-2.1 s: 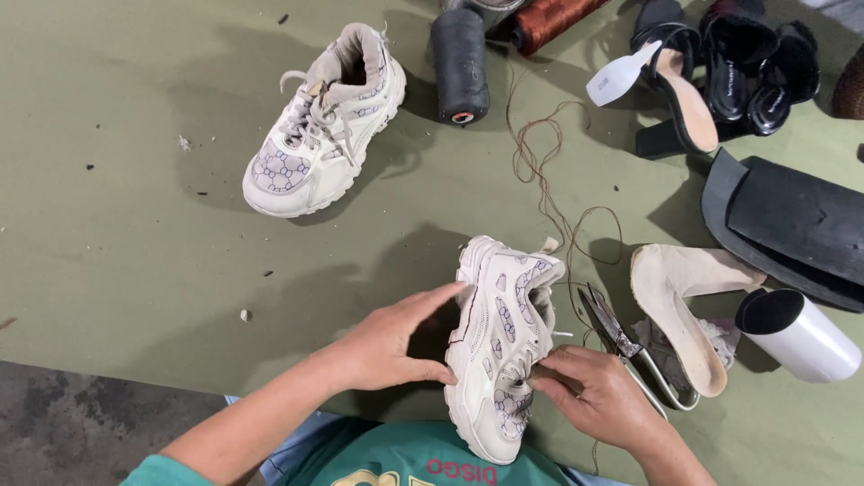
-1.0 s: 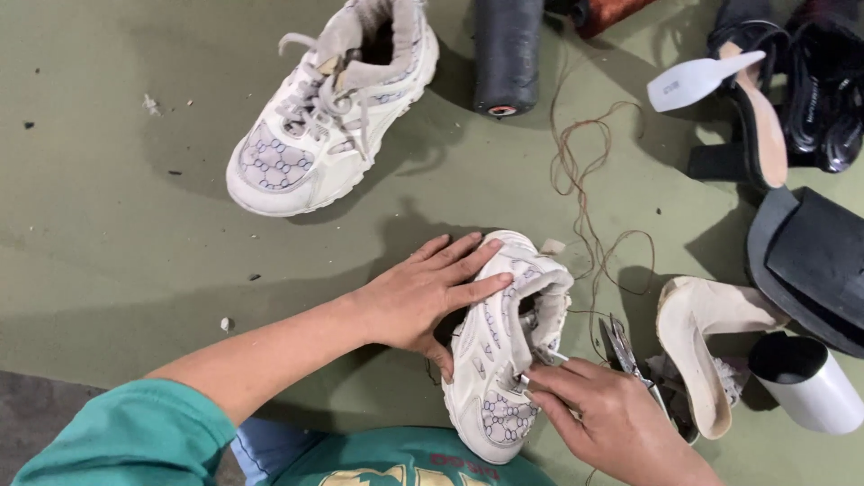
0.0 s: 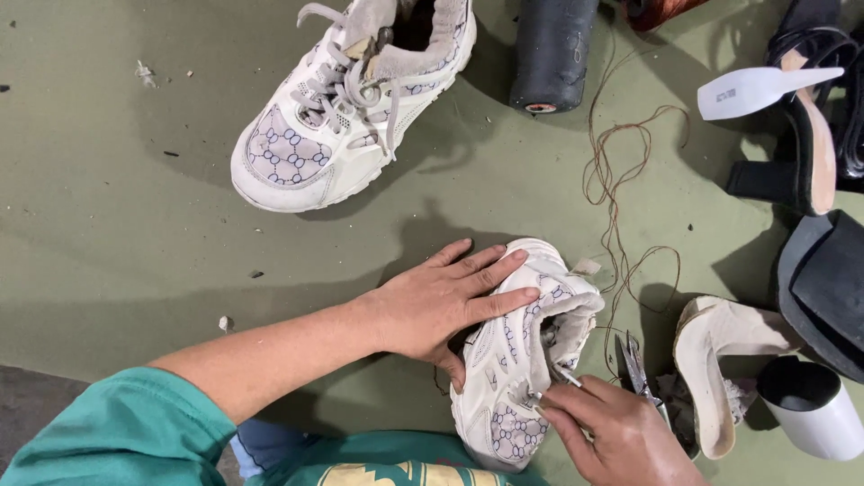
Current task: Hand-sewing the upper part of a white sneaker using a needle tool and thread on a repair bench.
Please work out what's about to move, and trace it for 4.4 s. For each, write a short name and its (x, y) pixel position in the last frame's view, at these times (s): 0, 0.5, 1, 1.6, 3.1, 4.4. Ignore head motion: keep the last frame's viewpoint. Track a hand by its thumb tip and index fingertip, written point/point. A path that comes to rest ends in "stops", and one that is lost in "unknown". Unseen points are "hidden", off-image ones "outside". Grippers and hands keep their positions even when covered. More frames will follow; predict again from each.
wooden-handled sewing awl: (543, 401) hidden hidden (564, 398) (565, 405) (544, 397)
left hand: (455, 386)/(532, 293) (453, 391)/(533, 298) (460, 388)/(536, 297) (467, 386)/(538, 296) (470, 393)/(533, 290) (446, 379)/(545, 312)
right hand: (548, 413)/(543, 401) (540, 399)/(547, 389) (535, 400)/(544, 392) (561, 406)/(543, 396) (568, 416)/(566, 392) (550, 418)/(540, 382)

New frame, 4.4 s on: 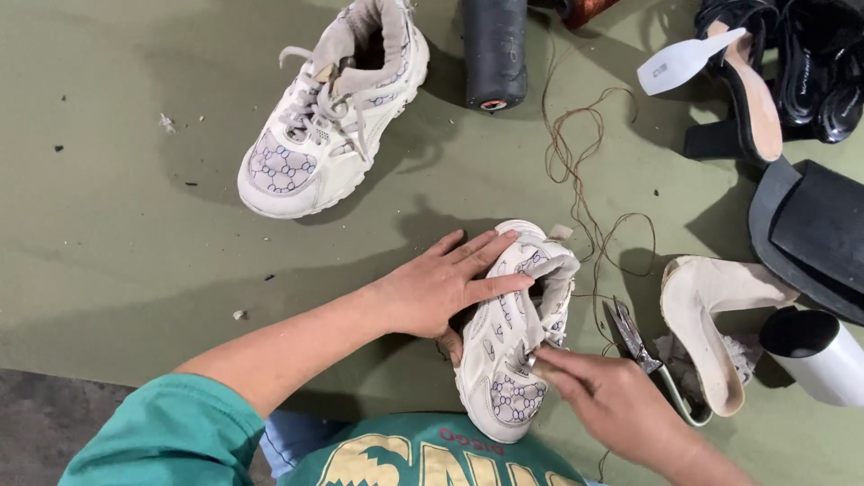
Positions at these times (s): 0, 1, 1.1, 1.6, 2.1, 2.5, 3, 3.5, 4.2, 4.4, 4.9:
white patterned sneaker: (513, 331) (523, 325) (527, 323) (558, 329) (567, 363) (522, 349) (514, 345) (560, 375) (585, 395) (594, 389) (552, 357)
wooden-handled sewing awl: (540, 362) (558, 372) (566, 375) (590, 398) (553, 417) (554, 424) (554, 435) hidden hidden hidden hidden
left hand: (450, 358)/(526, 278) (455, 364)/(528, 279) (457, 364)/(528, 275) (496, 360)/(517, 275) (513, 401)/(514, 352) (461, 344)/(465, 309) (446, 337)/(428, 311) (506, 407)/(504, 376) (515, 444)/(520, 386) (519, 447)/(533, 396) (499, 386)/(510, 334)
right hand: (546, 378)/(537, 349) (560, 371)/(574, 394) (576, 372)/(556, 375) (605, 399)/(590, 374) (542, 426)/(549, 409) (550, 438)/(561, 419) (565, 446)/(535, 416) (536, 447)/(545, 433) (550, 449)/(557, 423) (550, 435)/(550, 427) (559, 415)/(562, 408)

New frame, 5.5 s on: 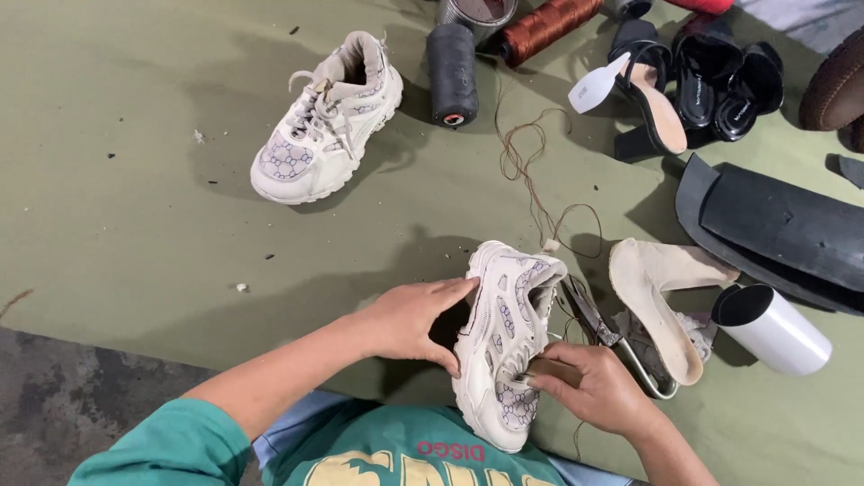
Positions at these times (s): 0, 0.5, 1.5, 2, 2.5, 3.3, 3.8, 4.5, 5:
white patterned sneaker: (505, 343) (499, 342) (495, 334) (500, 337) (495, 327) (502, 327) (517, 299) (532, 350) (428, 280)
wooden-handled sewing awl: (535, 379) (527, 373) (514, 364) (534, 368) (536, 370) (538, 373) (537, 348) (554, 387) (567, 415)
left hand: (458, 375)/(474, 277) (451, 382)/(478, 266) (480, 381)/(477, 271) (451, 373)/(484, 274) (453, 372)/(482, 277) (456, 367)/(482, 273) (452, 305)/(450, 262) (460, 375)/(460, 339) (384, 302)/(378, 276)
right hand: (531, 380)/(532, 368) (526, 377)/(525, 368) (526, 392)/(512, 358) (535, 381)/(535, 362) (516, 385)/(522, 363) (527, 381)/(526, 363) (537, 360)/(542, 333) (522, 401)/(533, 401) (574, 442)/(567, 403)

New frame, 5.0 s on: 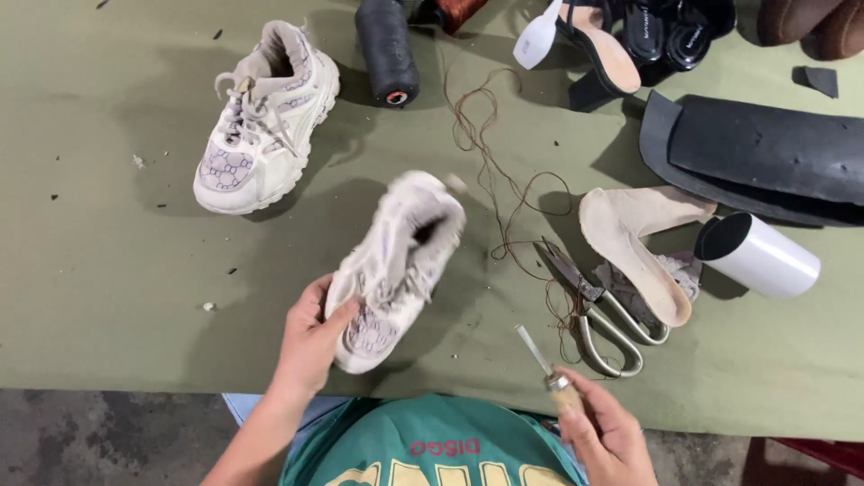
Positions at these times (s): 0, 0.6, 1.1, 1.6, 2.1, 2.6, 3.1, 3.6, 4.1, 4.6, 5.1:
white patterned sneaker: (396, 273) (423, 284) (417, 298) (412, 316) (407, 318) (409, 314) (411, 317) (411, 320) (411, 324) stops
wooden-handled sewing awl: (556, 382) (527, 360) (428, 319) (437, 383) (482, 332) (455, 320) (444, 313) (446, 323) (450, 332) (451, 325) (441, 324)
left hand: (353, 302)/(346, 277) (398, 297)/(396, 273) (392, 281)/(381, 301) (394, 284)/(396, 278) (403, 301)/(400, 285) (385, 302)/(386, 289) (389, 308)/(392, 298) (389, 301)/(390, 292) (392, 319)/(394, 289) (395, 321)/(397, 304) (394, 318)/(396, 301)
right hand: (565, 408)/(556, 371) (536, 390)/(527, 356) (432, 330)/(445, 324) (452, 374)/(464, 378) (497, 355)/(492, 323) (464, 348)/(458, 320) (455, 343)/(452, 309) (466, 360)/(456, 321) (462, 363)/(460, 328) (475, 369)/(460, 320) (456, 358)/(453, 323)

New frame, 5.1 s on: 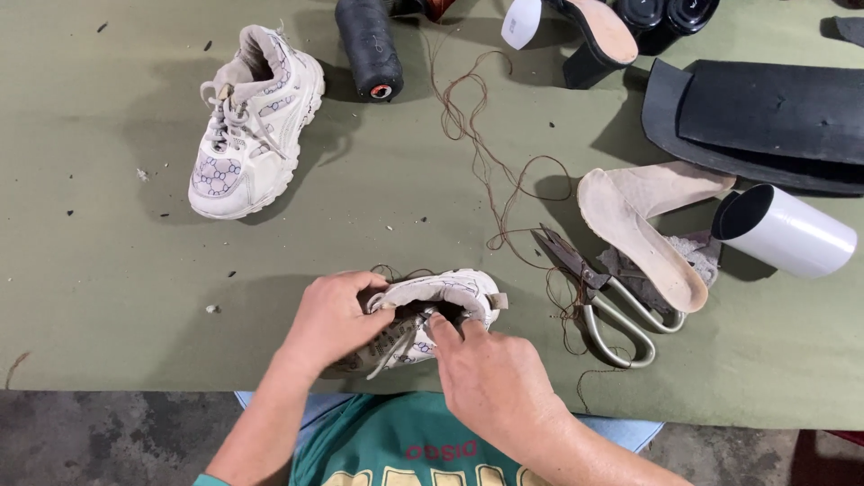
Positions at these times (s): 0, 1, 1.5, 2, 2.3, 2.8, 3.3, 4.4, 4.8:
white patterned sneaker: (405, 321) (402, 316) (417, 334) (447, 296) (466, 319) (469, 313) (459, 303) (465, 295) (505, 303)
wooden-handled sewing awl: (431, 316) (443, 318) (450, 319) (466, 299) (501, 319) (508, 318) hidden hidden hidden
left hand: (385, 311)/(389, 294) (389, 296)/(385, 289) (377, 320)/(391, 302) (433, 317)/(403, 266) (422, 351)/(410, 261) (449, 363)/(429, 257) stops
right hand: (445, 350)/(443, 315) (434, 340)/(434, 305) (470, 331)/(454, 311) (470, 311)/(467, 293) (503, 331)/(499, 311) (511, 333)/(505, 303) (486, 314)/(473, 301) (501, 314)/(493, 310) (539, 320)/(564, 316)

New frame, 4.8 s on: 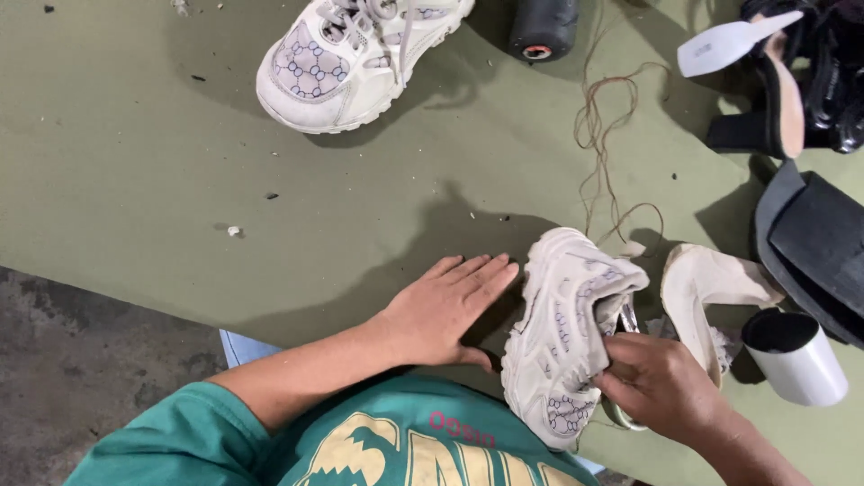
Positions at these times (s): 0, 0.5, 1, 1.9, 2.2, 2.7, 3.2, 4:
white patterned sneaker: (564, 337) (586, 367) (562, 353) (546, 357) (542, 353) (540, 354) (501, 343) (520, 356)
brown sewing thread: (536, 345) (536, 345) (529, 376) (515, 411) (516, 403) (514, 395) (501, 359) (545, 385)
left hand: (491, 374)/(513, 268) (408, 311)/(388, 243) (482, 352)/(517, 325) (485, 347)/(486, 357) (478, 346)/(475, 355) (487, 353)/(463, 363) (469, 307)/(462, 322) (492, 327)/(475, 341)
right hand: (597, 370)/(629, 380) (601, 407)/(612, 416) (569, 404)/(578, 405) (563, 408)/(568, 414) (561, 404)/(561, 396) (554, 400)/(553, 380) (519, 385)/(525, 353) (513, 391)/(521, 406)

